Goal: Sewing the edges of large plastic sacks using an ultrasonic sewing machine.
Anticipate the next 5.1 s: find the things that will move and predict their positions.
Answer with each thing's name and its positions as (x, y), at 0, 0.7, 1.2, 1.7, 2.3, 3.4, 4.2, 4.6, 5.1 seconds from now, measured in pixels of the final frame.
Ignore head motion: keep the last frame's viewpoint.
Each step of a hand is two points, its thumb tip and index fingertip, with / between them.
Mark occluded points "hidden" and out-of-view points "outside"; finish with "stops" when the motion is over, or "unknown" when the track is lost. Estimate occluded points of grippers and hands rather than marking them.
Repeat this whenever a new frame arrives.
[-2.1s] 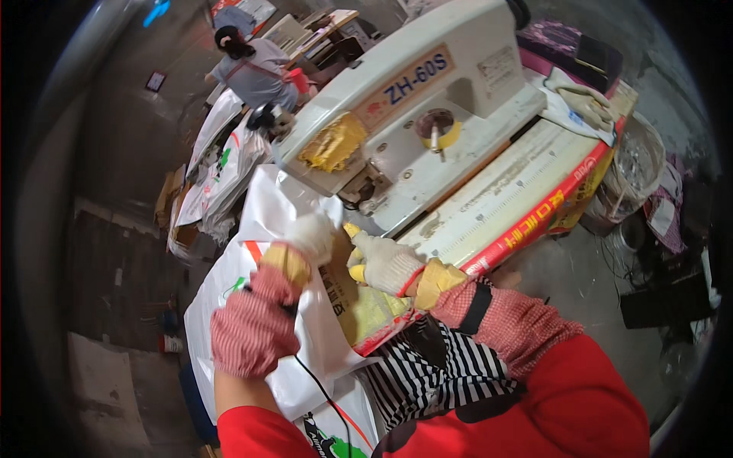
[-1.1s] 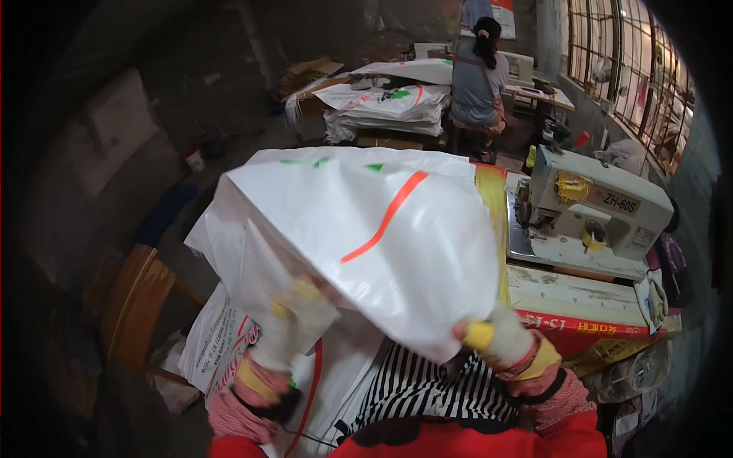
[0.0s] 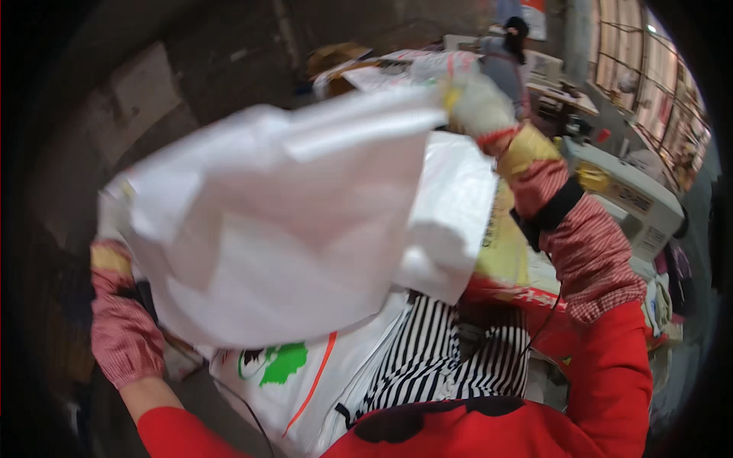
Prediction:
white printed plastic sack: (275, 223) (285, 313) (309, 339) (304, 331) (408, 323) stops
white printed plastic sack: (447, 212) (447, 212) (447, 212) (447, 212) (447, 212) (448, 178) (543, 246) (532, 248) (548, 230)
left hand: (125, 189)/(122, 184) (262, 417)/(267, 424) outside/(285, 446) (281, 452)/(269, 449) (473, 208)/(475, 207) (435, 65)/(436, 65) (538, 190)/(541, 189) (543, 196)/(541, 196) (547, 178)/(544, 170)
right hand: (442, 101)/(446, 91) (394, 269)/(397, 268) (409, 285)/(407, 282) (416, 291)/(415, 285) (514, 231)/(509, 228) (494, 182)/(498, 183) (557, 340)/(556, 325) (533, 338)/(530, 336) (569, 266)/(571, 279)

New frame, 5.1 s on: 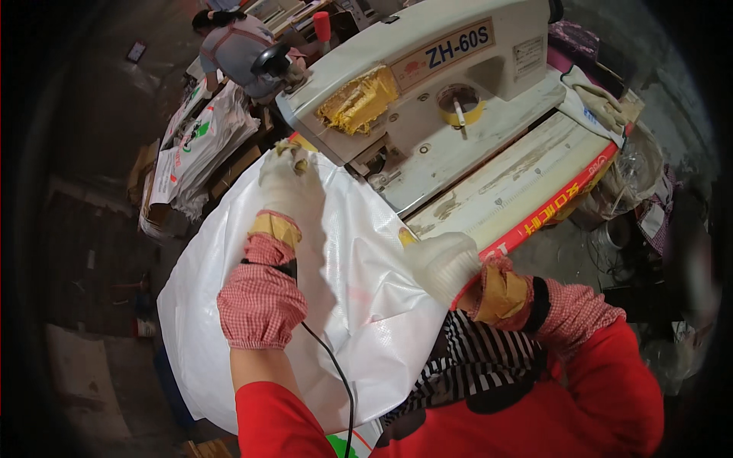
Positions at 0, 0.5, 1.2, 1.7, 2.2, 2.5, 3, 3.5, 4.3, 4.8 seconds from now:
white printed plastic sack: (344, 292) (347, 302) (320, 309) (293, 299) (261, 256) (259, 241) (272, 239) (266, 296) (340, 219) (260, 295)
left hand: (311, 160)/(302, 153) (307, 161)/(301, 156) (371, 262)/(369, 262) outside (416, 415)/(416, 412) (426, 391)/(419, 383) (435, 344)/(425, 341) (375, 249)/(371, 242) (238, 347)/(222, 324) (229, 404)/(214, 393)
right hand: (429, 234)/(447, 241) (435, 272)/(436, 266) (384, 229)/(375, 210) (366, 231)/(364, 221) (356, 231)/(355, 228) (360, 230)/(359, 227) (402, 293)/(401, 294) (362, 236)/(359, 246) (480, 224)/(461, 193) (349, 394)/(349, 379)

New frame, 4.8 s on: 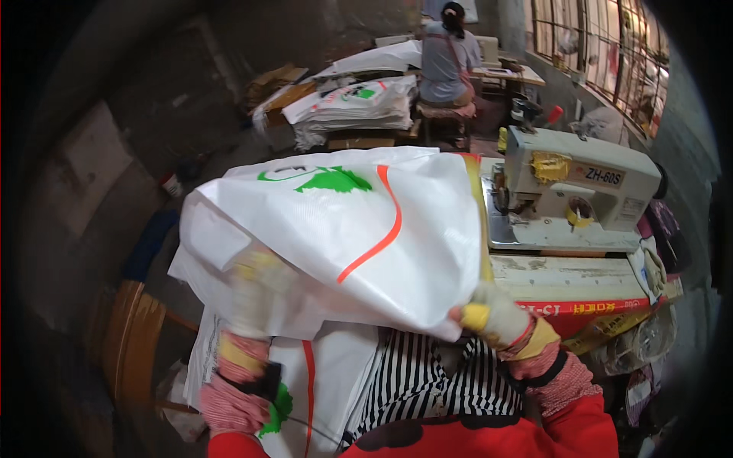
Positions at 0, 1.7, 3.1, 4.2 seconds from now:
white printed plastic sack: (344, 235) (199, 376) (296, 387) (336, 386)
white printed plastic sack: (195, 269) (195, 269) (195, 269) (327, 214)
left hand: (276, 273)/(273, 255) outside (288, 456)/(272, 443) (407, 178)/(409, 176)
right hand: (456, 310)/(447, 308) (310, 282)/(292, 274) (403, 356)/(395, 352) (414, 196)/(414, 192)

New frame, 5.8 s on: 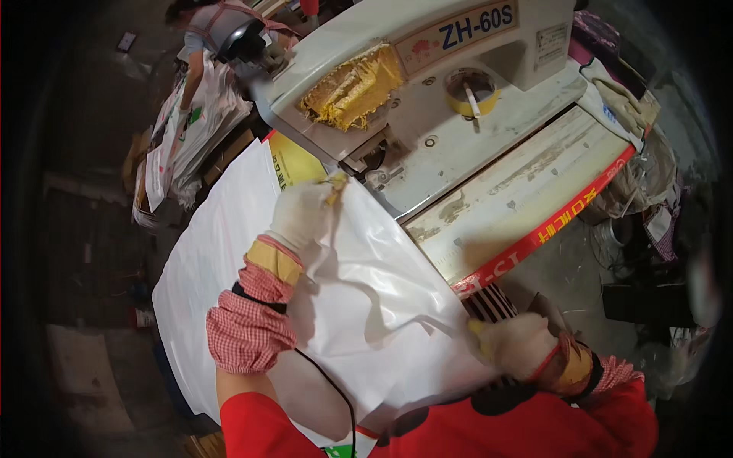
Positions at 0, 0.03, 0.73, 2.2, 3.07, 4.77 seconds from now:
white printed plastic sack: (366, 315) (361, 318) (340, 310) (260, 249) (273, 314) outside
left hand: (326, 190)/(330, 185) (327, 197)/(332, 193) (350, 257)/(351, 239) (421, 429)/(413, 414) (328, 227)/(320, 218) unknown
right hand: (477, 343)/(482, 331) (474, 346)/(482, 336) (383, 230)/(380, 211) (342, 237)/(345, 224) (360, 244)/(346, 253) (267, 432)/(253, 410)

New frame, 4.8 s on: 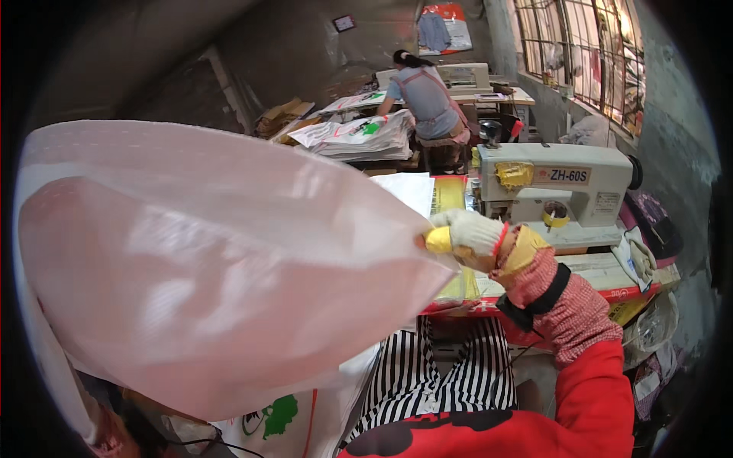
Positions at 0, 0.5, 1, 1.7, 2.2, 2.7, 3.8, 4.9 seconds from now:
white printed plastic sack: (218, 263) (232, 249) (227, 371) (292, 396) (301, 385) stops
white printed plastic sack: (404, 190) (404, 190) (404, 190) (404, 190) (404, 190) (404, 190) (360, 206) (494, 217)
right hand: (430, 231)/(422, 227) (343, 126)/(337, 116) (320, 317)/(321, 311) (389, 334)/(392, 335) (395, 358)/(397, 357) (447, 273)/(440, 268) (421, 204)/(423, 200) (498, 355)/(496, 355)

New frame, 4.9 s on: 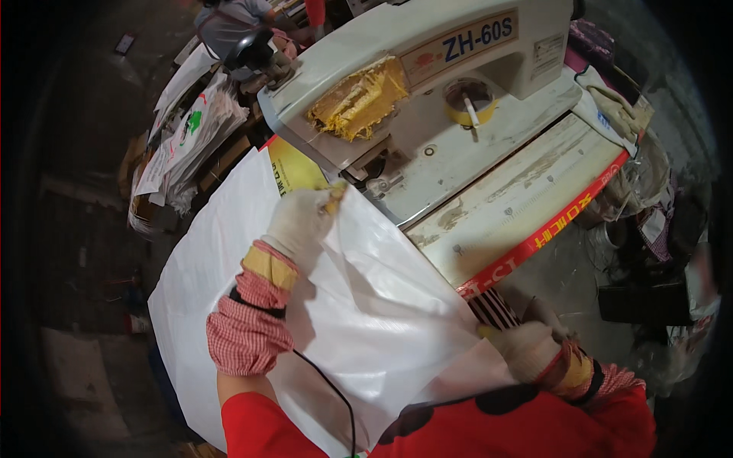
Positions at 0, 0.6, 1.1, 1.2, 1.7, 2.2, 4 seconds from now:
white printed plastic sack: (366, 315) (347, 299) (314, 309) (300, 322) (277, 267) (267, 247) (239, 330)
left hand: (335, 195)/(332, 197) (358, 221)/(361, 198) outside outside (427, 428)/(415, 425) (405, 377)/(401, 370) (213, 453)/(204, 434)
right hand: (489, 343)/(485, 335) (377, 228)/(385, 222) (406, 232)/(394, 219) (386, 234)/(376, 223) (360, 246)/(365, 213) (341, 242)/(345, 231) (340, 442)/(336, 418)

